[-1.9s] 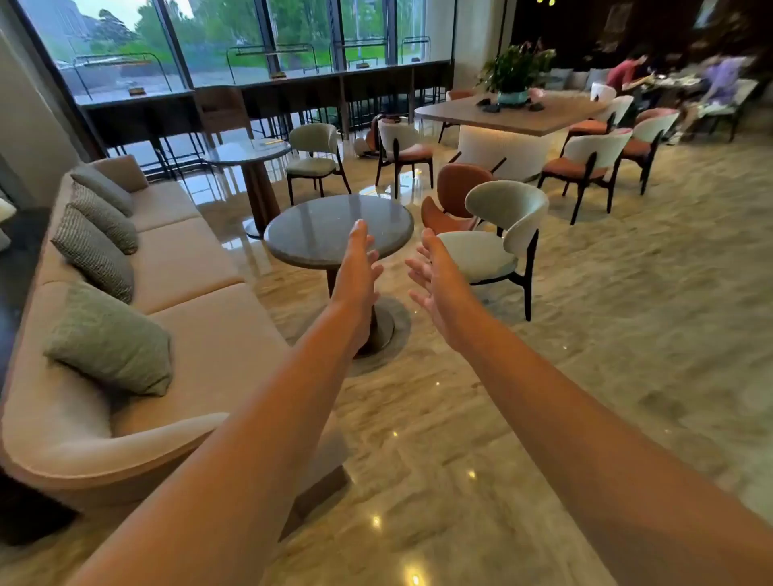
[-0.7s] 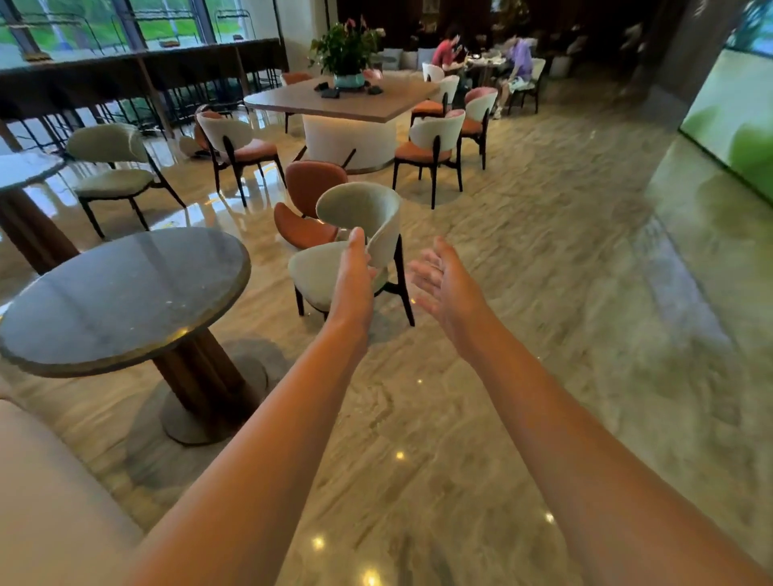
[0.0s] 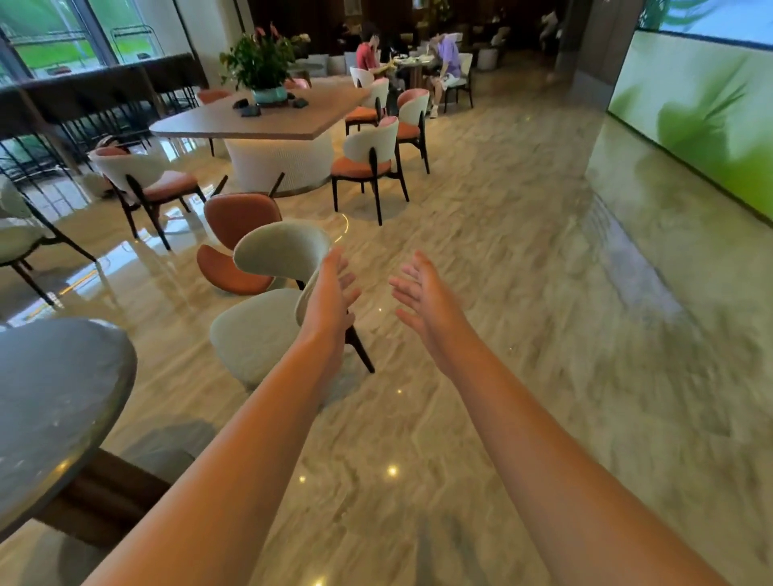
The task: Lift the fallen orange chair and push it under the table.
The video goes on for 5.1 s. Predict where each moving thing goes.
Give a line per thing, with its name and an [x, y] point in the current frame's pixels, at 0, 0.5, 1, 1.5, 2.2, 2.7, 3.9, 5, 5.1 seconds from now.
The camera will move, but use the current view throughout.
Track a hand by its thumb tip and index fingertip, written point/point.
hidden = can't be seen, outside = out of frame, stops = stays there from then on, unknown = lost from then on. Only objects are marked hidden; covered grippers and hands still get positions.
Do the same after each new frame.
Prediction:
left hand: [334, 248]/[347, 260] [335, 179]/[343, 190] [344, 129]/[354, 141] [380, 107]/[384, 119] [354, 102]/[358, 112] [331, 99]/[333, 108] [232, 113]/[234, 120] [151, 128]/[151, 138] [145, 130]/[146, 141]
right hand: [413, 251]/[401, 261] [392, 186]/[382, 200] [404, 133]/[397, 148] [439, 109]/[430, 122] [391, 97]/[387, 110] [361, 96]/[356, 108] [254, 105]/[250, 115] [163, 124]/[162, 137] [159, 127]/[157, 139]

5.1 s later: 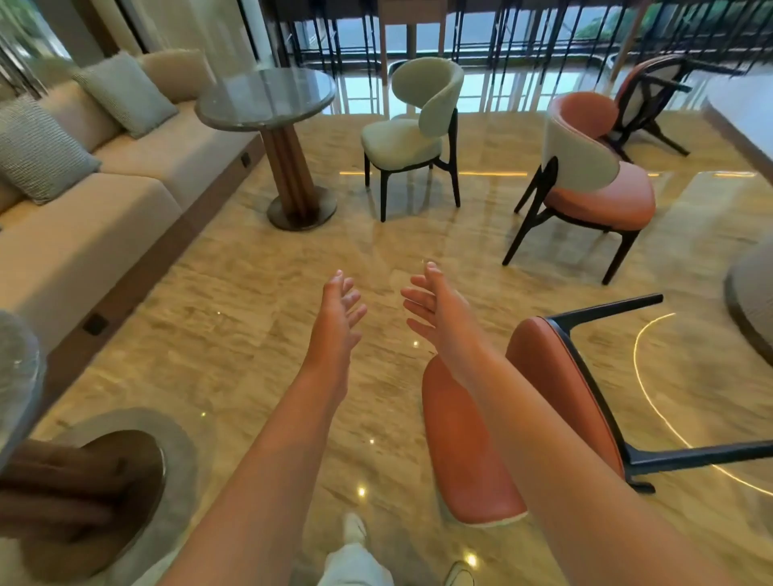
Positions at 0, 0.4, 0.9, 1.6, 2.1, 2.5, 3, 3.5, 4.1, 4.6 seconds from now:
left hand: [338, 273]/[356, 276] [333, 193]/[353, 205] [363, 159]/[386, 178] [429, 158]/[444, 178] [436, 180]/[447, 201] [439, 222]/[451, 247] [404, 259]/[415, 282] [411, 266]/[418, 289] [425, 304]/[431, 317] [438, 356]/[444, 367]
right hand: [424, 267]/[407, 278] [406, 207]/[400, 220] [425, 186]/[420, 200] [477, 197]/[471, 211] [464, 219]/[466, 236] [457, 262]/[464, 278] [418, 328]/[428, 342] [414, 341]/[420, 347] [418, 355]/[420, 361] [433, 394]/[436, 397]

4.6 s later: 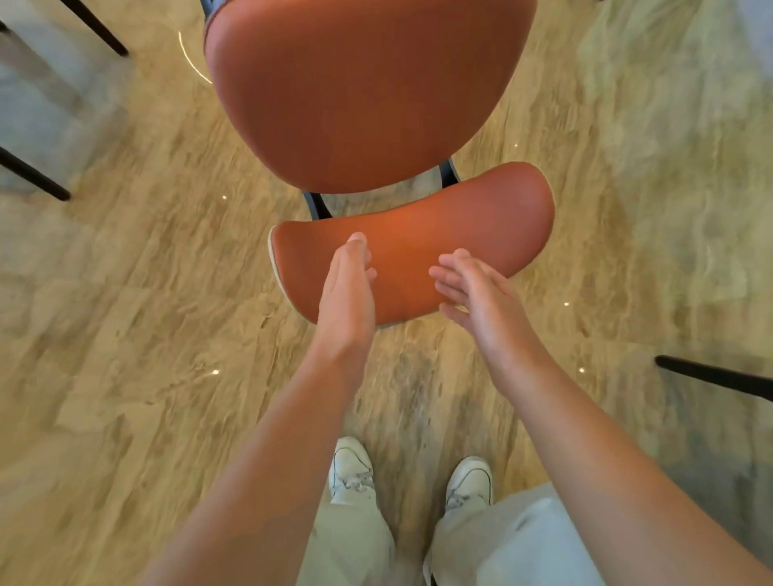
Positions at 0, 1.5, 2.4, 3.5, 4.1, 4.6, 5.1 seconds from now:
orange chair with black legs: [372, 109] [372, 109] [372, 109] [372, 109] [372, 109] [371, 188] [371, 189]
left hand: [354, 237]/[367, 234] [391, 277]/[399, 280] [379, 305]/[383, 320] [381, 304]/[386, 317] [391, 305]/[391, 316] [387, 305]/[387, 315] [382, 307]/[385, 315]
right hand: [459, 250]/[441, 254] [435, 271]/[428, 277] [428, 291]/[436, 297] [438, 302]/[435, 300] [440, 291]/[438, 295] [442, 289]/[437, 295] [434, 297]/[434, 299]

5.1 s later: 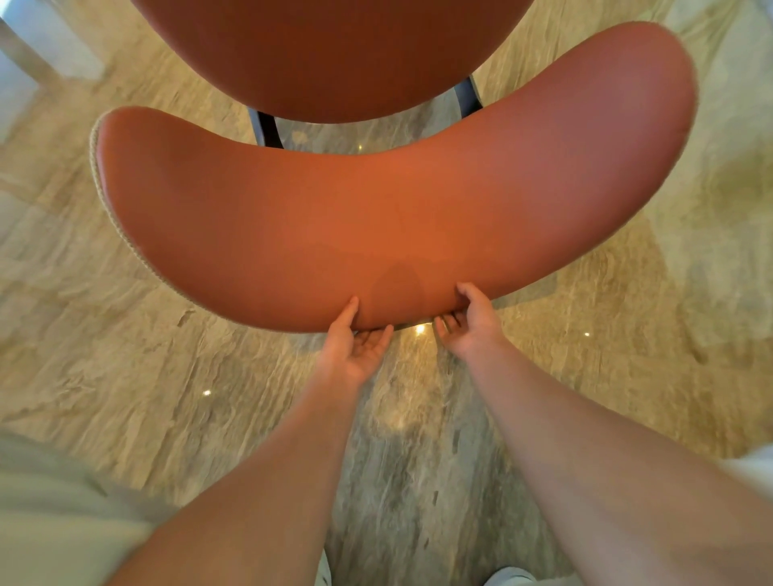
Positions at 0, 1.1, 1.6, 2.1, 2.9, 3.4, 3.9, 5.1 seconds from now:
orange chair with black legs: [342, 66] [338, 67] [335, 74] [328, 76] [326, 77] [326, 82] [328, 85] outside
left hand: [363, 295]/[370, 312] [367, 294]/[371, 308] [380, 303]/[370, 311] [373, 302]/[380, 316] [374, 300]/[376, 312] [373, 300]/[376, 311] [373, 300]/[375, 312] [305, 271]/[317, 293]
right hand: [450, 282]/[449, 288] [443, 284]/[445, 293] [431, 274]/[441, 288] [424, 282]/[439, 296] [418, 285]/[431, 295] [418, 286]/[430, 297] [417, 287]/[429, 298] [391, 252]/[416, 287]

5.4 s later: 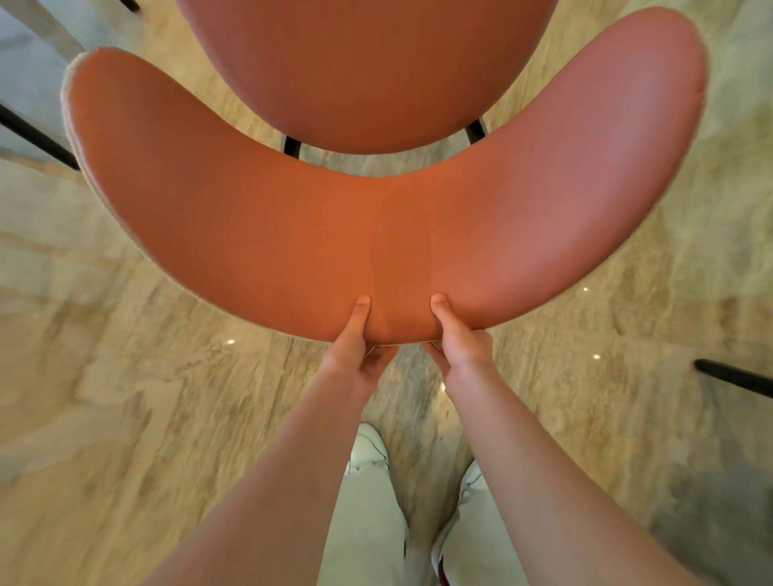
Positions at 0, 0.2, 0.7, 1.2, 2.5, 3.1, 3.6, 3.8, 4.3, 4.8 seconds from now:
orange chair with black legs: [368, 79] [368, 51] outside outside outside outside outside stops
left hand: [373, 297]/[374, 313] [357, 282]/[356, 298] [337, 196]/[340, 217] [309, 32]/[315, 90] outside outside outside outside outside outside
right hand: [431, 297]/[444, 311] [423, 278]/[438, 297] [420, 177]/[448, 197] [419, 10]/[441, 52] outside outside outside outside outside outside

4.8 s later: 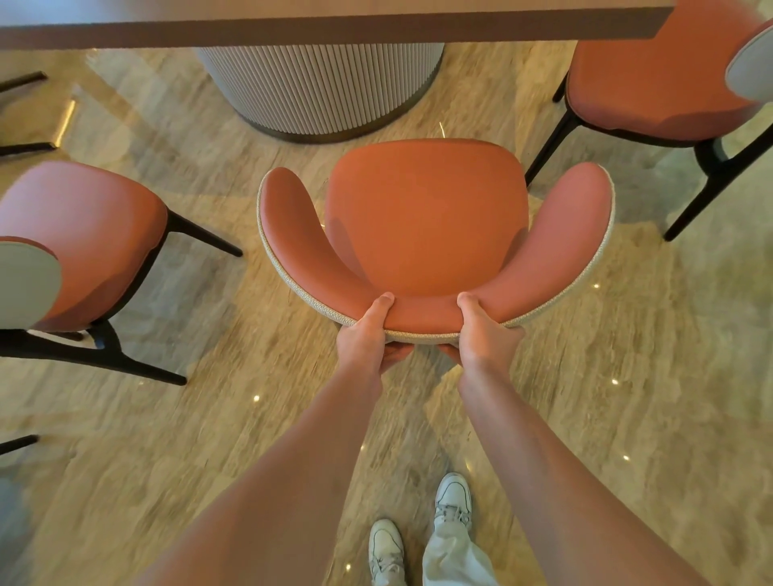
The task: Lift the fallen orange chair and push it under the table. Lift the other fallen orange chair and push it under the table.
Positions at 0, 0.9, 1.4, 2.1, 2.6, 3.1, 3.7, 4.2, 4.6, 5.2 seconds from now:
left hand: [396, 297]/[393, 316] outside/[142, 292] unknown
right hand: [461, 290]/[489, 315] [411, 314]/[377, 268] unknown

